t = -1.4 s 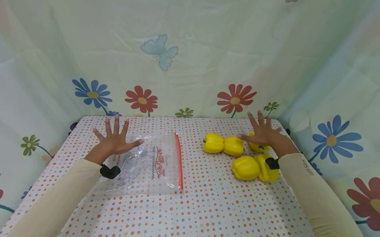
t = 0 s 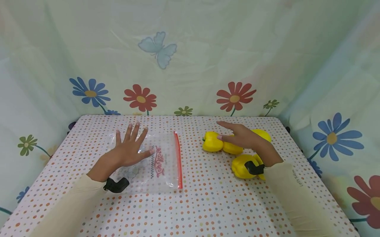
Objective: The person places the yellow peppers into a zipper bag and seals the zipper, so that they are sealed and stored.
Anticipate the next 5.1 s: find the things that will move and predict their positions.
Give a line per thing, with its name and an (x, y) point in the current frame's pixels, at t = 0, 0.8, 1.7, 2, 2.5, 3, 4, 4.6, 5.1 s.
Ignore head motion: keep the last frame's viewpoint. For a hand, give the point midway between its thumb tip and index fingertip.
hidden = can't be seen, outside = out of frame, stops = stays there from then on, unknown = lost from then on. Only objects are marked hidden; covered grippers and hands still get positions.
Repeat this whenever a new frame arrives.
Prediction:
clear zipper bag with red seal: (142, 165) (142, 165) (142, 165) (142, 161) (142, 161) (141, 160) (141, 159) (143, 152) (147, 148)
left hand: (158, 141) (170, 155) (173, 161) (175, 165) (176, 174) (174, 171) (181, 176) (172, 173) (166, 163)
right hand: (226, 130) (205, 143) (192, 157) (189, 157) (185, 154) (181, 153) (181, 152) (182, 150) (185, 149)

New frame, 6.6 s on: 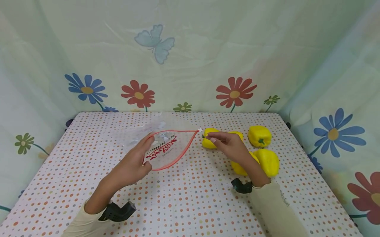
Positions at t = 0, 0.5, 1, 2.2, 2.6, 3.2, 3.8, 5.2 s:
clear zipper bag with red seal: (159, 141) (163, 141) (165, 142) (170, 143) (172, 140) (173, 139) (174, 137) (172, 140)
yellow bell pepper: (243, 165) (243, 165) (243, 165) (242, 164) (240, 166) (236, 155) (234, 143) (189, 142)
left hand: (159, 149) (158, 147) (158, 147) (161, 144) (161, 141) (163, 140) (166, 139) (171, 141)
right hand: (218, 137) (239, 143) (257, 148) (251, 157) (248, 159) (250, 148) (249, 138) (200, 141)

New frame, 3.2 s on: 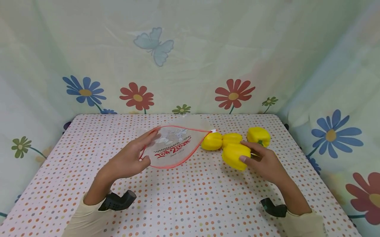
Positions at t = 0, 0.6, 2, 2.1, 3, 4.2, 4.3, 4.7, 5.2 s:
yellow bell pepper: (236, 157) (234, 145) (190, 144) (187, 147) (183, 141) (167, 139) stops
left hand: (162, 143) (165, 142) (171, 143) (171, 143) (172, 145) (169, 141) stops
right hand: (249, 149) (249, 139) (200, 143) (198, 144) (203, 135) (207, 136) (208, 136) (226, 132) (239, 130)

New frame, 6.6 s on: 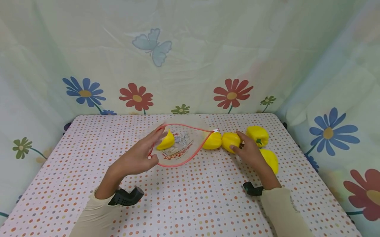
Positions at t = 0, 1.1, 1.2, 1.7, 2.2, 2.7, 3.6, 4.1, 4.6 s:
yellow bell pepper: (231, 142) (235, 140) (235, 138) (234, 137) (225, 143) (203, 150) (188, 148) (186, 145) (186, 143)
right hand: (242, 138) (247, 136) (248, 135) (247, 134) (241, 140) (216, 144) (199, 143) (195, 140) (195, 139)

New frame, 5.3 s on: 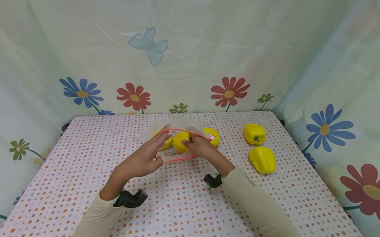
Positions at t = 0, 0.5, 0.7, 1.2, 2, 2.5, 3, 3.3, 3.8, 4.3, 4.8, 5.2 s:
yellow bell pepper: (211, 137) (211, 137) (211, 137) (211, 137) (211, 137) (211, 137) (211, 137) (209, 137) (213, 134) (216, 126) (202, 130) (187, 147)
right hand: (194, 137) (194, 135) (190, 137) (193, 137) (223, 124) (228, 126) (223, 132) (222, 132) (227, 129) (234, 122) (226, 126) (210, 140)

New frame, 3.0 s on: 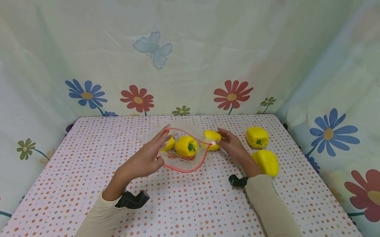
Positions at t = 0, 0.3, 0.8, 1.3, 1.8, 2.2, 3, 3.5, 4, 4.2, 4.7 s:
yellow bell pepper: (186, 147) (186, 147) (186, 147) (187, 147) (186, 147) (178, 146) (185, 143) (190, 141) hidden hidden hidden
yellow bell pepper: (212, 140) (212, 140) (215, 137) (219, 129) (208, 132) (193, 148) (183, 153) (179, 154) (179, 151) (178, 148) (174, 143)
right hand: (226, 134) (224, 135) (230, 132) (237, 125) (229, 128) (212, 142) (197, 148) (192, 148) (192, 143) (192, 141) (186, 136)

